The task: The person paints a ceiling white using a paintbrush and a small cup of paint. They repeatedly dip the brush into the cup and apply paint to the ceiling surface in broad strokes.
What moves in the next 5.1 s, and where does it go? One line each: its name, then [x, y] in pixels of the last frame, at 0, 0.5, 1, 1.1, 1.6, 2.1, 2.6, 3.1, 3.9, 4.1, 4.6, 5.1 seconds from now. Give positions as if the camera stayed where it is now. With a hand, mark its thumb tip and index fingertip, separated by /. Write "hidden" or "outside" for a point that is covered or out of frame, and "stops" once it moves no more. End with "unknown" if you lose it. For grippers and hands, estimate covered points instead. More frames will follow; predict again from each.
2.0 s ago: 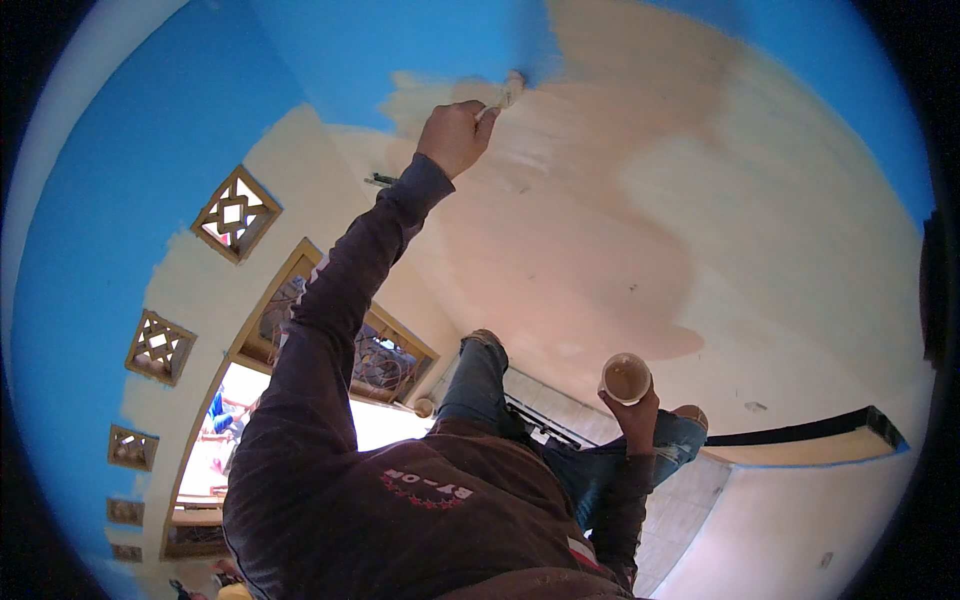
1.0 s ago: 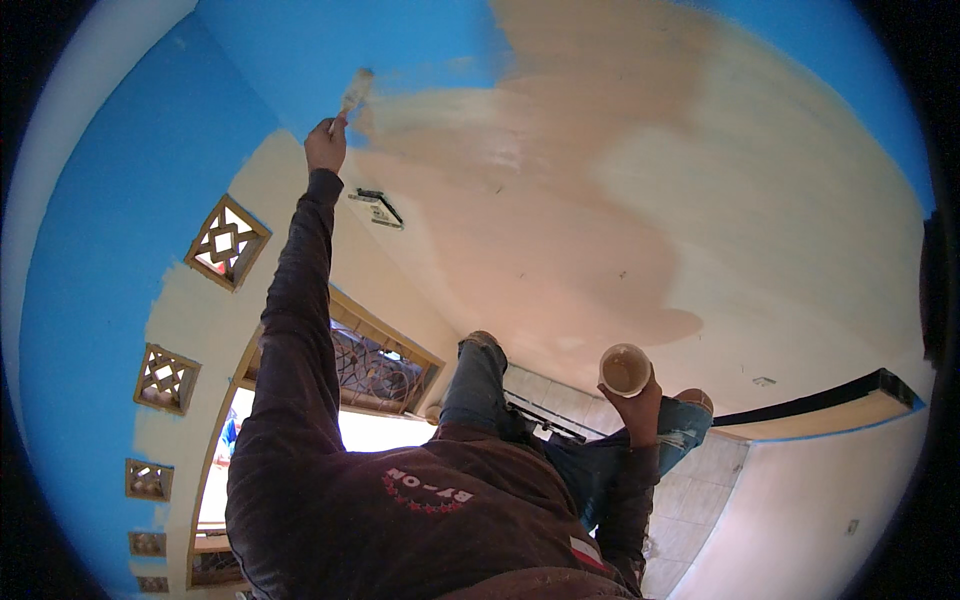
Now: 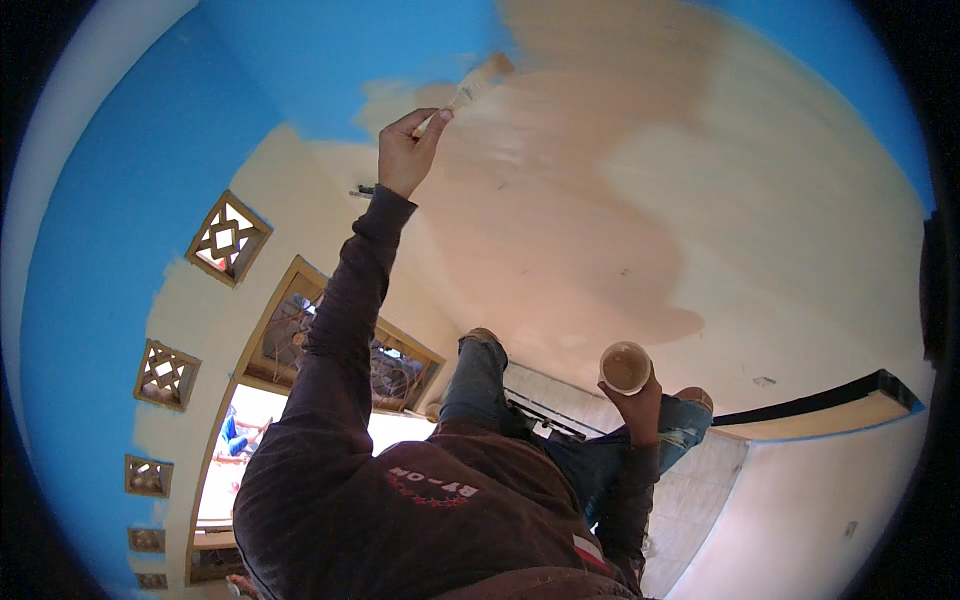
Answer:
paintbrush: [462, 94] [426, 79] [415, 110] [447, 104] [418, 88] [343, 103] [414, 94] [480, 101] [475, 104] [471, 80] [416, 81] [329, 115]
left hand: [443, 113]/[442, 115] [409, 92]/[403, 93] [406, 121]/[401, 121] [432, 117]/[427, 117] [404, 106]/[394, 105] [349, 125]/[344, 134] [426, 115]/[417, 124] [493, 130]/[485, 140] [453, 128]/[465, 158] [455, 103]/[453, 132] [398, 94]/[387, 95] [332, 122]/[327, 134]

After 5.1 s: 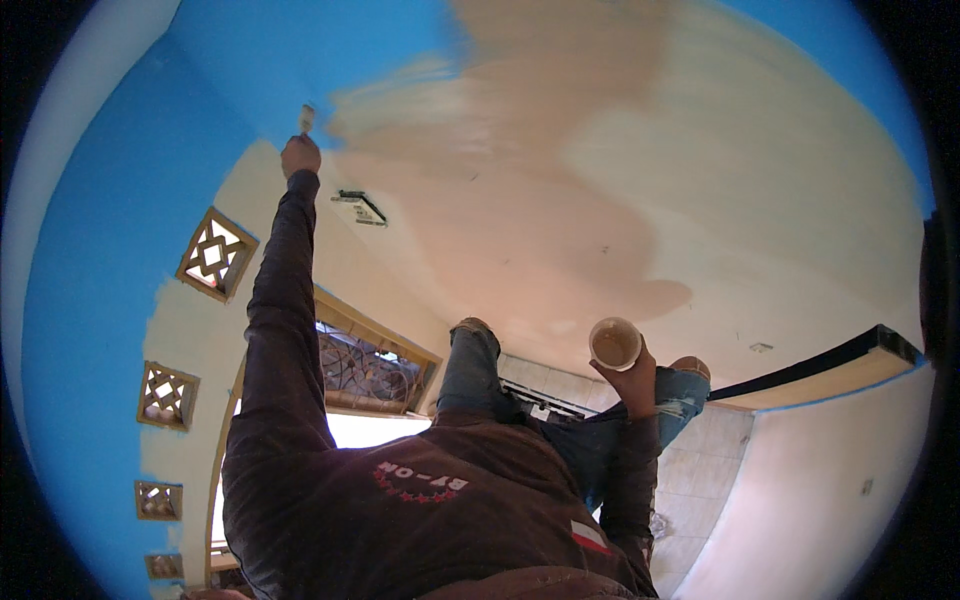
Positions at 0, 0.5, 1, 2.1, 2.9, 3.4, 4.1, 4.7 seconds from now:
paintbrush: [306, 123] [391, 97] [420, 116] [462, 217] [464, 229] [471, 223] [478, 170] [429, 73]
small plastic cup of paint: [615, 343] [624, 349] [622, 350] [620, 353] [630, 358] [627, 357] [618, 358] [617, 358]
left hand: [310, 129]/[306, 141] [393, 113]/[389, 123] [401, 149]/[401, 143] [443, 240]/[451, 238] [448, 250]/[458, 249] [454, 248]/[463, 247] [448, 200]/[453, 185] [402, 96]/[414, 75]
right hand: [595, 361]/[622, 330] [597, 365]/[628, 338] [600, 366]/[628, 337] [600, 372]/[628, 341] [607, 372]/[632, 347] [603, 373]/[632, 345] [594, 374]/[624, 343] [595, 375]/[622, 344]

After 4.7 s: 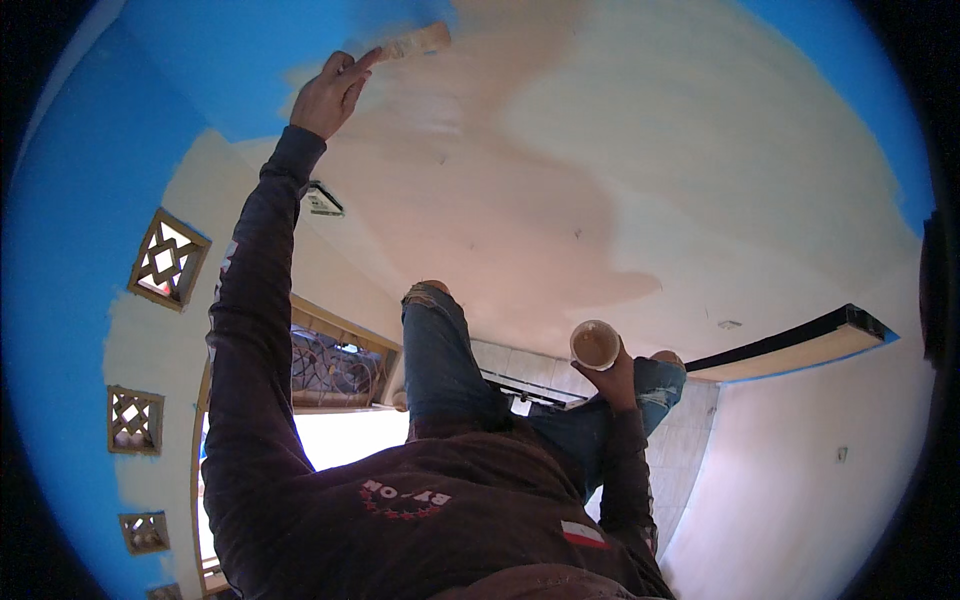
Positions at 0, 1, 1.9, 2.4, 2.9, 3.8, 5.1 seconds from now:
paintbrush: [396, 49] [263, 100] [307, 67] [400, 43] [407, 43] [296, 72] [551, 319]
small plastic cup of paint: [595, 345] [597, 344] [598, 342] [600, 344] [600, 344] [599, 344] [524, 357]
left hand: [365, 75]/[380, 52] [244, 124]/[249, 104] [299, 91]/[303, 72] [383, 77]/[388, 51] [373, 68]/[388, 46] [276, 94]/[283, 73] [525, 315]/[524, 314]
right hand: [574, 363]/[600, 331] [578, 362]/[603, 331] [578, 360]/[600, 330] [581, 361]/[603, 332] [581, 362]/[605, 333] [581, 359]/[605, 331] [514, 390]/[532, 333]

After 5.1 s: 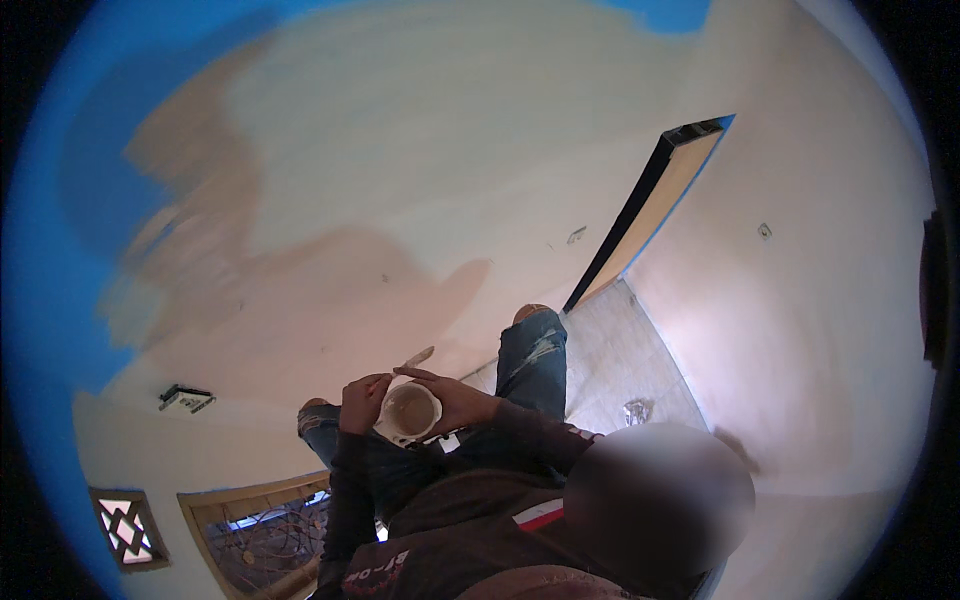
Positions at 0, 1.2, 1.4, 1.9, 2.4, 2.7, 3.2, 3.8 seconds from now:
paintbrush: [411, 363] [438, 374] [436, 375] [437, 366] [423, 356] [433, 338] [424, 306] [383, 372]
small plastic cup of paint: [408, 411] [414, 417] [415, 419] [423, 396] [408, 395] [382, 389] [392, 391] [397, 391]
left hand: [387, 377]/[388, 376] [394, 383]/[399, 388] [387, 383]/[400, 388] [410, 417]/[388, 372] [436, 412]/[363, 371] [408, 401]/[341, 369] [412, 402]/[372, 377] [419, 403]/[380, 375]
right hand: [423, 441]/[398, 388] [422, 446]/[403, 390] [421, 445]/[405, 392] [423, 426]/[415, 367] [416, 421]/[398, 373] [425, 383]/[412, 346] [421, 306]/[420, 298] [383, 368]/[381, 362]

